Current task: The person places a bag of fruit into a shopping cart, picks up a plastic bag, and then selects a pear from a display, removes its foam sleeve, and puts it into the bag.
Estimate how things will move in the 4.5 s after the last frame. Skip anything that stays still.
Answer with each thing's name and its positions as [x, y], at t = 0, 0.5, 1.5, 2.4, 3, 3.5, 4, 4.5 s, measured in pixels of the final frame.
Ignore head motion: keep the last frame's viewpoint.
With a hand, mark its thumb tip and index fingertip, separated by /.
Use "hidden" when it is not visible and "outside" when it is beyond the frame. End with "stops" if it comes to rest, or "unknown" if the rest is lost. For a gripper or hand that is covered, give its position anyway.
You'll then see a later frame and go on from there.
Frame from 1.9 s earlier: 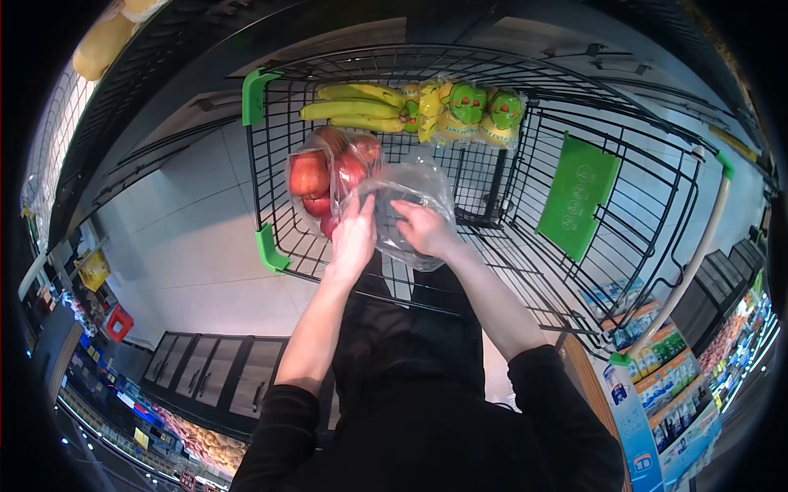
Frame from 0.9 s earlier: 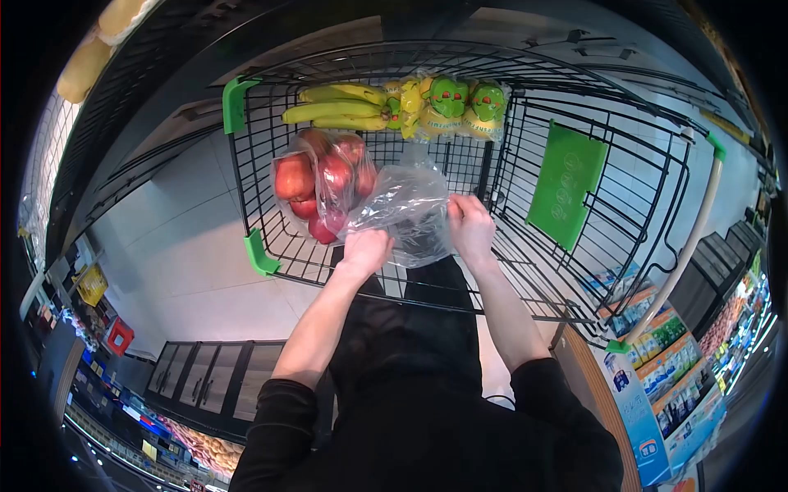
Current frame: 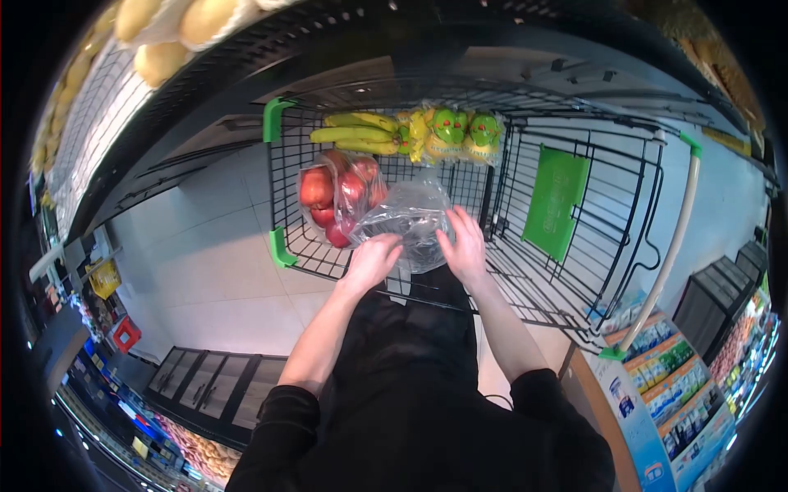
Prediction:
wire shopping cart with green trim: [465, 197] [465, 197] [463, 199] [497, 194] [491, 196] [485, 202] stops
clear plastic produce bag: [406, 224] [399, 229] [424, 224] stops
left hand: [400, 250]/[399, 240] [346, 280]/[346, 264] [266, 258]/[267, 240] [306, 257]/[304, 241] [295, 244]/[294, 229] [231, 203]/[237, 188] [251, 214]/[260, 190] [297, 236]/[288, 202]
right hand: [441, 232]/[450, 210] [409, 273]/[415, 253] [342, 282]/[348, 270] [391, 279]/[382, 268] [394, 272]/[388, 263] [345, 261]/[345, 255] [334, 261]/[335, 252] [409, 269]/[422, 268]

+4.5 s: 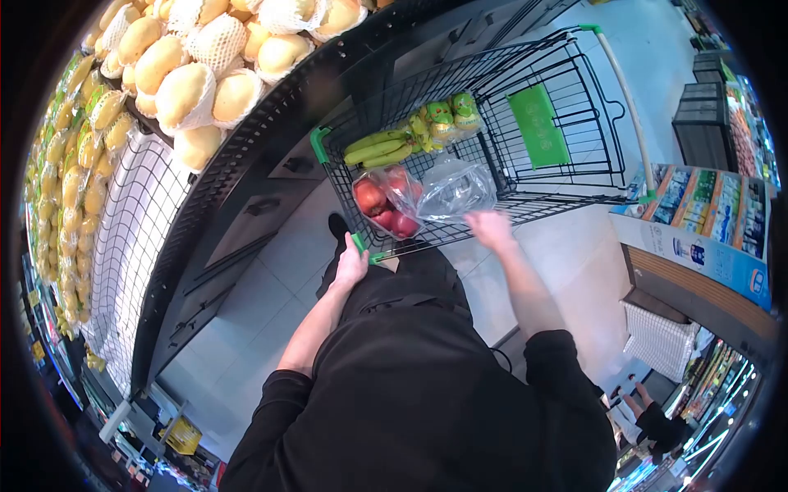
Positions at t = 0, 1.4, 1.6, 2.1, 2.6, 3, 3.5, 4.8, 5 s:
wire shopping cart with green trim: [478, 154] [486, 167] [487, 155] [486, 149] [481, 136] [476, 127] [482, 128] [336, 14] [336, 14]
left hand: [366, 253]/[344, 234] [344, 194]/[332, 175] [365, 188]/[357, 172] [377, 178]/[383, 162] [379, 169]/[384, 148] [378, 164]/[381, 141] [337, 215]/[327, 209] [218, 117]/[234, 110] [193, 102]/[209, 98]
right hand: [465, 218]/[473, 217] [470, 240]/[465, 230] [463, 232]/[460, 221] [451, 217]/[448, 206] [439, 202]/[439, 194] [430, 194]/[434, 188] [419, 186]/[427, 179] [230, 80]/[228, 88] [198, 77]/[187, 74]

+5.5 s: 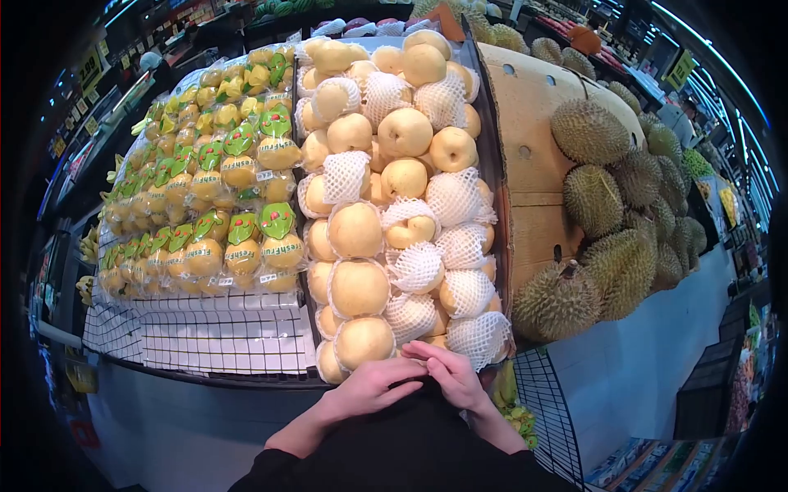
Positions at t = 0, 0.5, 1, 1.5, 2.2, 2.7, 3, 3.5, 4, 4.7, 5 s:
left hand: [418, 389]/[427, 373] [415, 381]/[422, 370] [390, 388]/[392, 380] [387, 400]/[392, 392] [385, 409]/[389, 402] [385, 410]/[393, 402] [382, 409]/[392, 401] [387, 408]/[394, 401] [384, 378]/[386, 369] [420, 64]/[405, 47] [442, 61]/[416, 53]
right hand: [428, 360]/[415, 342] [437, 360]/[415, 348] [413, 378]/[395, 356] [407, 394]/[388, 371] unknown

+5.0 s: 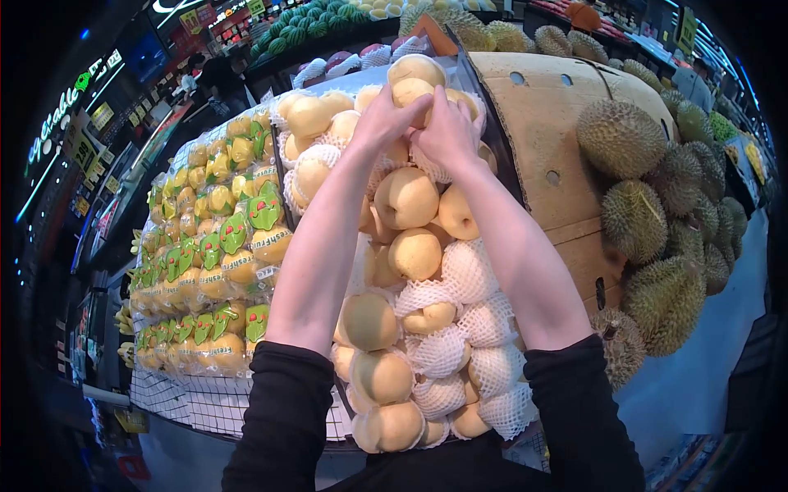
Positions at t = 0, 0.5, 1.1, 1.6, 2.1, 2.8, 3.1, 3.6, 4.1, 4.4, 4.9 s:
bare yellow pear: [412, 98] [396, 91] [342, 413] [368, 445] [350, 488] [333, 488] [344, 488] [348, 475] [318, 485] [330, 490] [339, 483]
left hand: [430, 100]/[400, 92] [423, 123]/[365, 64] [297, 445]/[298, 332] [308, 431]/[365, 406] outside/[352, 440] outside/[309, 481] outside/[325, 488] outside/[323, 452] [275, 472]/[326, 468] [298, 455]/[338, 460] [304, 458]/[346, 454]
right hand: [407, 133]/[439, 90] [402, 124]/[433, 60] [371, 451]/[357, 429] outside/[385, 411] outside/[351, 491] outside/[348, 451] outside/[345, 454] outside/[356, 457] outside/[323, 469] outside/[319, 468] outside/[332, 462]

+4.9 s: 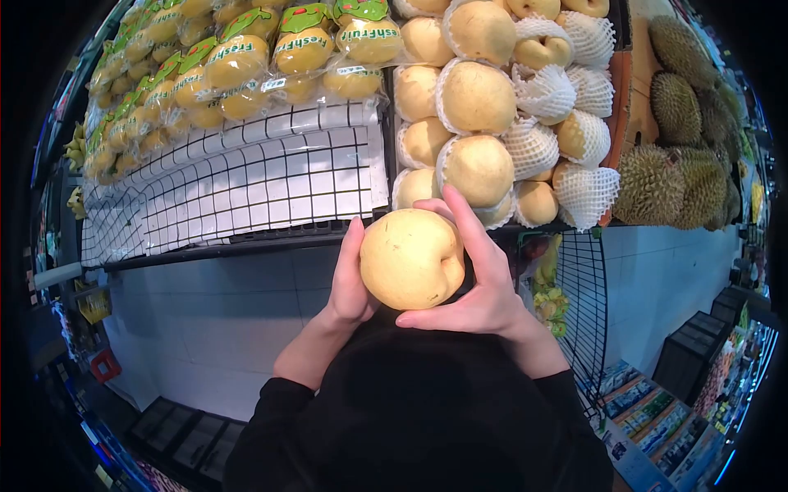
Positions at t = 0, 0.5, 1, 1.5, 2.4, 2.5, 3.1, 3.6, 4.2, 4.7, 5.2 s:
bare yellow pear: [411, 258] [395, 263] [434, 268] [461, 281] [537, 324] [547, 325] [518, 308] [508, 297] [506, 293] [496, 293] [507, 292]
left hand: [347, 218]/[412, 212] [328, 225]/[415, 220] [373, 243]/[421, 248] [450, 344]/[461, 245] [532, 330]/[513, 298] [540, 325]/[528, 300] [525, 292]/[533, 282] [532, 288]/[528, 286] [534, 284]/[534, 281] [531, 286]/[532, 282] [535, 303]/[535, 295]
right hand: [405, 318]/[449, 185] [404, 324]/[428, 206] [451, 309]/[442, 213] [484, 254]/[438, 249] [524, 347]/[528, 299] [534, 344]/[537, 303] [516, 302]/[515, 301] [500, 297]/[502, 289] [501, 291]/[502, 288] [491, 291]/[493, 288] [503, 311]/[504, 305]

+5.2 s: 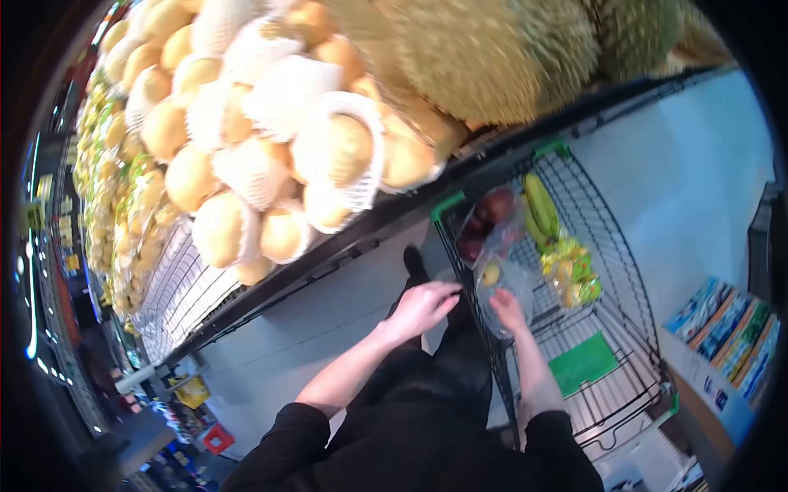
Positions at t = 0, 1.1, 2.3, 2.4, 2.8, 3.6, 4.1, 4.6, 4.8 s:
pear in white foam net sleeve: hidden hidden outside outside outside hidden hidden [105, 339] [132, 354]
left hand: [455, 301]/[457, 287] [255, 330]/[263, 305] outside stops
right hand: [489, 298]/[495, 289] [231, 272]/[233, 243] outside outside outside unknown

